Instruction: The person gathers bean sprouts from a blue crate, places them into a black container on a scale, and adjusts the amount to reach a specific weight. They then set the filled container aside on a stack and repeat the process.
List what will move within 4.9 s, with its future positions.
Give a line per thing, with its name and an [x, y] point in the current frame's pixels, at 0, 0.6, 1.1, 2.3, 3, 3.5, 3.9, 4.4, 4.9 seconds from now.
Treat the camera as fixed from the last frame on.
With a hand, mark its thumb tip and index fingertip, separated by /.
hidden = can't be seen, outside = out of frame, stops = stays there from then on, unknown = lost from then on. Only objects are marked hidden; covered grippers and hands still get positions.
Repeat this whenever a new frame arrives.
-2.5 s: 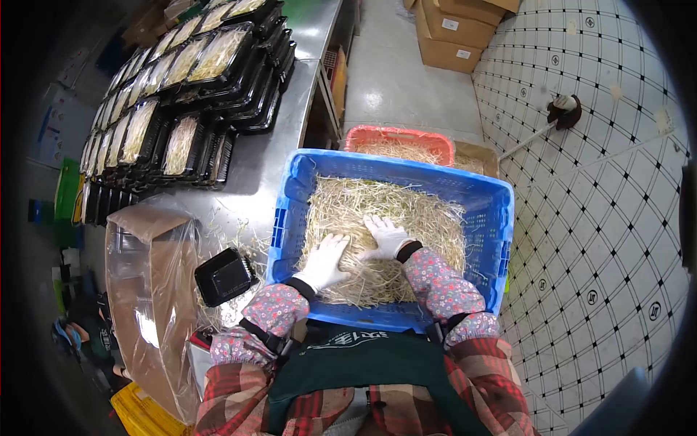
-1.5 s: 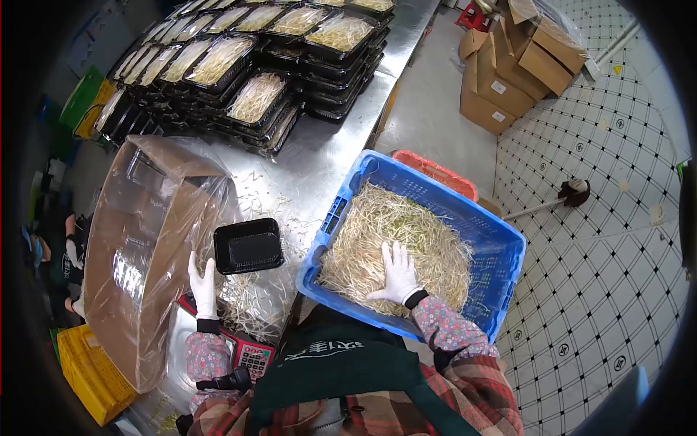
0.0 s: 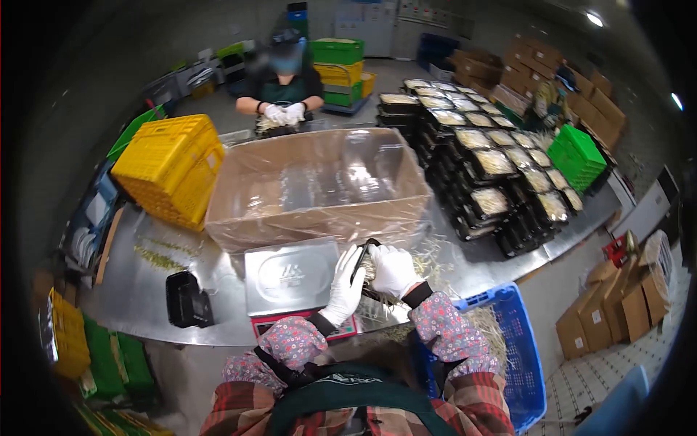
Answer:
black plastic tray: [376, 272] [294, 269] hidden [297, 261] [297, 260] [300, 261] [280, 274] [276, 272] [299, 260]
bunch of bean sprouts: [374, 270] [294, 269] [305, 261] [301, 260] [298, 260] [305, 260] [284, 273] [282, 271] [300, 259]
left hand: [363, 272]/[359, 251] [292, 268]/[283, 245] unknown
right hand: [377, 271]/[373, 249] [292, 284]/[286, 251] [327, 255]/[330, 248] [326, 263]/[329, 258] [378, 254]/[381, 235] [333, 253]/[337, 251] [375, 259]/[376, 241] [347, 245]/[352, 227] [291, 269]/[300, 238]

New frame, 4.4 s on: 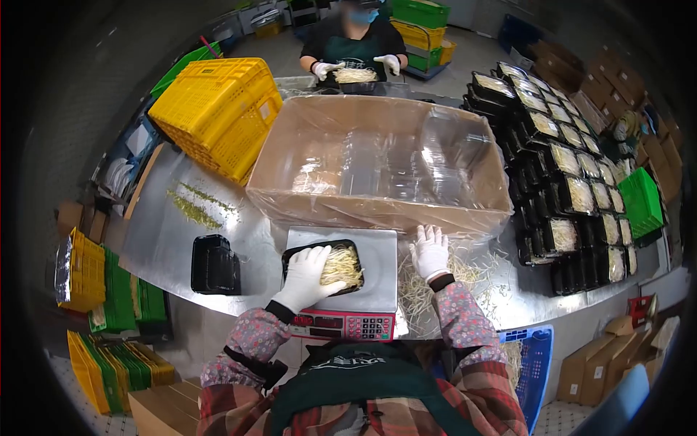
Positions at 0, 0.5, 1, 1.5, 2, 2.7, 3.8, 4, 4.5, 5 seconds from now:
black plastic tray: [322, 269] [351, 256] [350, 260] [350, 260] [350, 260] [350, 260] [350, 260] [350, 260] [350, 260] [343, 256]
clear plastic lid: hidden hidden hidden [443, 161] [416, 215] [363, 253] [350, 258] [350, 260] [346, 258] [341, 254]
bunch of bean sprouts: [330, 268] [352, 254] [350, 261] [350, 261] [350, 261] [350, 261] [350, 261] [350, 261] [350, 261] [338, 259]
left hand: [343, 286]/[330, 248] [359, 266]/[354, 240] [333, 265]/[316, 232] [276, 265]/[271, 247] [300, 258]/[294, 230] [257, 254]/[250, 238] [316, 251]/[317, 243] [315, 254]/[316, 249] [317, 282]/[316, 287] [335, 275]/[360, 289]
right hand: [408, 246]/[418, 226] [341, 269]/[359, 232] [422, 181]/[435, 149] [449, 166]/[450, 157] [447, 199]/[436, 195] [403, 259]/[405, 256] [374, 236]/[376, 238] [378, 237]/[382, 241] [383, 269]/[389, 269] [315, 247]/[319, 219]

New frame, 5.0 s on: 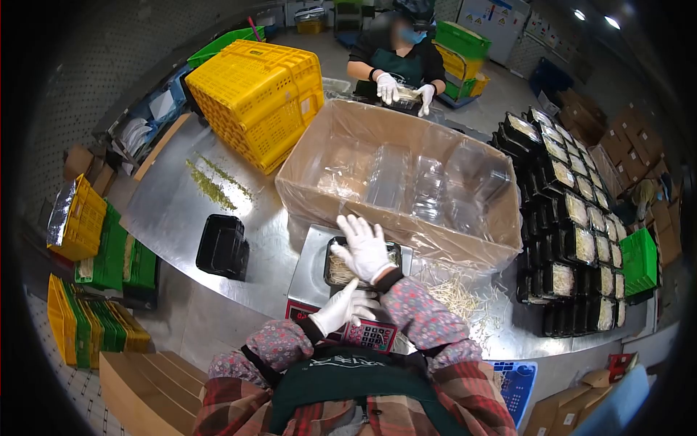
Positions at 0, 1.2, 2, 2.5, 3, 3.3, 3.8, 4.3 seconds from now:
black plastic tray: [363, 263] [576, 284] stops
black plastic tray: [220, 244] [220, 244] [220, 244] [221, 242] [321, 198] [467, 306] [466, 301] [466, 301]
clear plastic lid: [363, 261] [576, 282] [574, 274] [574, 279] stops
bunch of bean sprouts: [357, 265] [577, 282] [575, 274] [574, 280] stops
blue plastic crate: [493, 397] [493, 397] [493, 397] [493, 397] [479, 421] [490, 432] outside outside
left hand: [353, 279]/[372, 297] [357, 259]/[363, 273] [300, 244]/[298, 237] [235, 253]/[228, 243] [314, 234]/[311, 225] [446, 312]/[454, 314] [476, 392]/[487, 389] [467, 399]/[469, 398]
right hand: [339, 249]/[347, 223] [576, 292]/[574, 294] [565, 268]/[576, 264] [551, 301]/[568, 294] [454, 374]/[477, 370] [432, 390]/[459, 380] outside outside

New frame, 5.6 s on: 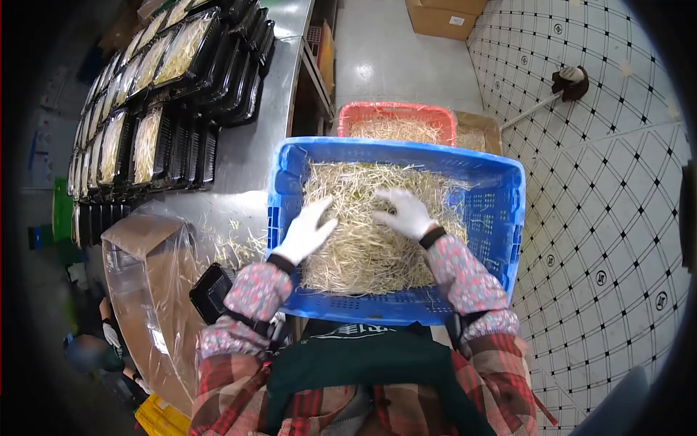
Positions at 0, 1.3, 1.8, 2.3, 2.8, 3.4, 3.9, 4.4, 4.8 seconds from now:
black plastic tray: [213, 292] [213, 292] [213, 292] [213, 292] [213, 292] [211, 297] [219, 289] [218, 297] [189, 362]
bunch of bean sprouts: hidden [356, 241] [371, 224] [385, 221] [367, 238] [350, 257] [351, 234] [357, 247] [248, 316]
left hand: [336, 228]/[328, 204] [332, 263]/[324, 252] [360, 264]/[372, 222] [363, 237]/[358, 215] [347, 268]/[341, 222] [221, 285]/[213, 271] [201, 318]/[188, 319] [209, 322]/[208, 324] [203, 364]/[172, 369]
right hand: [374, 223]/[378, 199] [386, 238]/[376, 211] [383, 235]/[375, 190] [409, 222]/[404, 204] [388, 231]/[382, 204] [352, 282]/[346, 237] [357, 260]/[354, 207] [371, 260]/[362, 212] [280, 300]/[243, 271]

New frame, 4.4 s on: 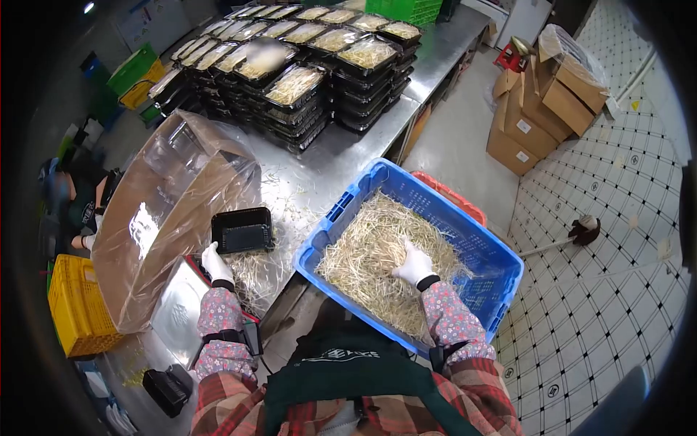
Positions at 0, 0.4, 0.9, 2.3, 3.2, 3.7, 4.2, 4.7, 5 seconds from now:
black plastic tray: [242, 230] [218, 233] [176, 304] [157, 313] [167, 306] [170, 304] [167, 306] [170, 312] [166, 330]
bunch of bean sprouts: [394, 254] [302, 238] [165, 309] [158, 314] [167, 301] [174, 299] [169, 301] [173, 305] [169, 323]
left hand: [215, 243]/[213, 243] [228, 244]/[203, 221] [172, 314]/[158, 305] [136, 338]/[127, 329] [166, 313]/[154, 302] [166, 314]/[155, 303] [159, 316]/[148, 304] [161, 309]/[156, 302] [156, 327]/[151, 320]
right hand: [394, 272]/[406, 236] [325, 249]/[319, 208] [181, 304]/[165, 295] [222, 250]/[215, 234] [177, 317]/[180, 310] [186, 291]/[179, 282] [203, 255]/[196, 235] [171, 265]/[179, 260] [194, 297]/[178, 277]

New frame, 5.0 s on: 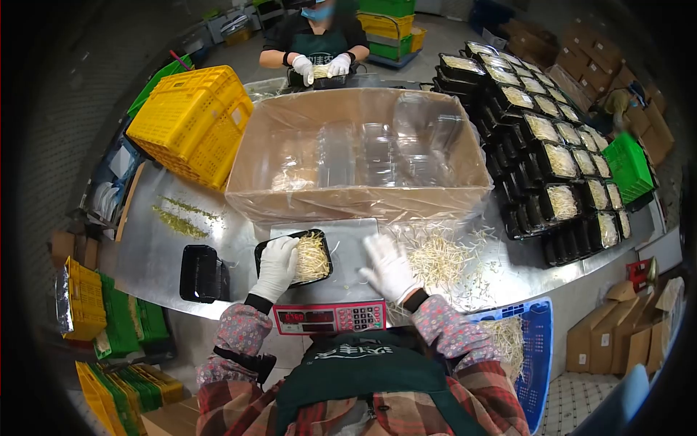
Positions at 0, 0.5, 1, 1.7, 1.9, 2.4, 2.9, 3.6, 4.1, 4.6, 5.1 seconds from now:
black plastic tray: [294, 259] [335, 255] [339, 255] [338, 256] [338, 256] [338, 256] [333, 260] [328, 255] [337, 260] [544, 199] [572, 192]
clear plastic lid: hidden hidden hidden [414, 145] [347, 214] [334, 254] [332, 258] [327, 253] [337, 259] [545, 197] [573, 190]
bunch of bean sprouts: [305, 258] [337, 255] [348, 255] [339, 258] [339, 258] [339, 258] [333, 263] [325, 258] [336, 263] [544, 198] [573, 191]
left hand: [294, 253]/[296, 242] [341, 254]/[341, 237] [341, 251]/[336, 230] [305, 239]/[292, 218] [322, 237]/[303, 209] [298, 241]/[296, 238] [300, 257]/[299, 256] [315, 277]/[335, 288] [320, 276]/[337, 290] [334, 263]/[346, 270] [311, 265]/[310, 257]
right hand: [368, 272]/[372, 243] [339, 251]/[348, 218] [376, 167]/[381, 141] [428, 136]/[423, 124] [386, 203]/[375, 192] [358, 230]/[362, 229] [362, 241]/[371, 240] [319, 246]/[331, 235] [325, 245]/[327, 228] [554, 214]/[553, 215] [578, 203]/[574, 208]

